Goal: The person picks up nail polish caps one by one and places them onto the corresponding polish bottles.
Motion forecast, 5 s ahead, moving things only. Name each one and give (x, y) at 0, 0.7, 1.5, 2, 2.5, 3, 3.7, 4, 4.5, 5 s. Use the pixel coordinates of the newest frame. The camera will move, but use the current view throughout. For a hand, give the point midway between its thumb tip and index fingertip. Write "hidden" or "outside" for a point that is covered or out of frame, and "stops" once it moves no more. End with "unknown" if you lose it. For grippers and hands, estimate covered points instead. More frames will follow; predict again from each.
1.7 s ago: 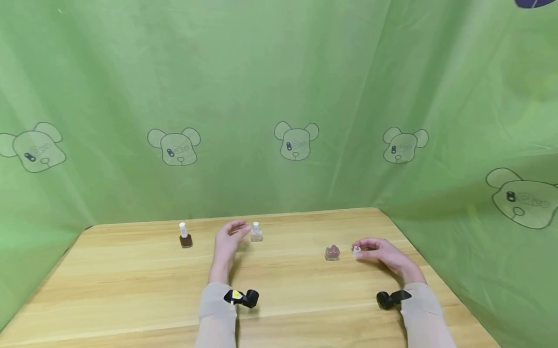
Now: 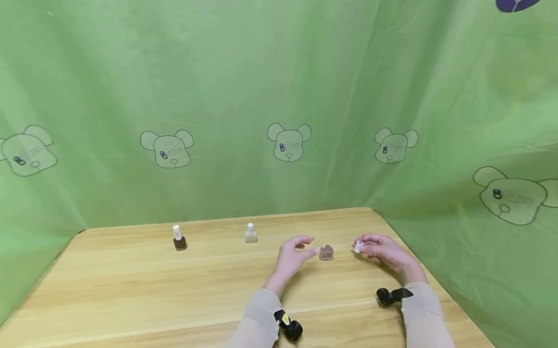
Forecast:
mauve nail polish bottle: (326, 253) (327, 252) (322, 252) (316, 251) (303, 250) stops
white nail polish brush cap: (358, 246) (362, 238) (353, 236) (343, 237) (331, 239) (324, 239) (324, 238) (322, 238) (320, 240) (317, 242)
left hand: (328, 243) (338, 248) (335, 251) (327, 249) (315, 248) stops
right hand: (370, 245) (372, 238) (365, 236) (355, 237) (342, 238) (336, 240) (333, 240) (331, 238) (329, 241) (326, 242)

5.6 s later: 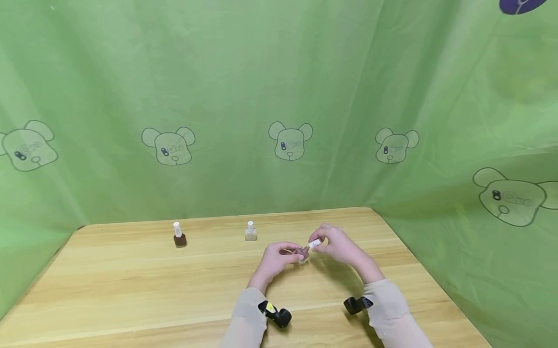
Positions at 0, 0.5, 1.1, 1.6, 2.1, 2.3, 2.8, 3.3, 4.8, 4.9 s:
white nail polish brush cap: (315, 244) (312, 246) (310, 250) (306, 241) stops
right hand: (324, 244) (323, 247) (320, 251) (320, 235) (316, 237) (317, 237) (318, 239) (316, 236) stops

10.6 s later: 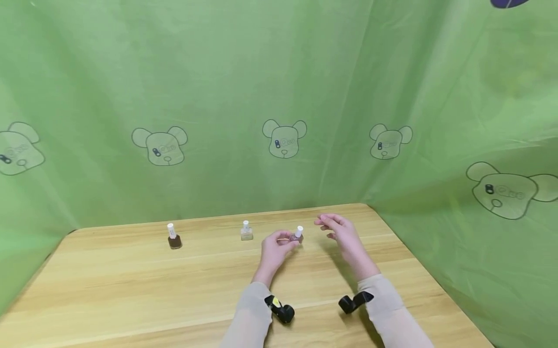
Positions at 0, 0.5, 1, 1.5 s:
mauve nail polish bottle: (297, 239) (306, 233) stops
white nail polish brush cap: (299, 231) (308, 225) stops
left hand: (309, 237) (318, 232) stops
right hand: (332, 215) (348, 214) (364, 217) (372, 221)

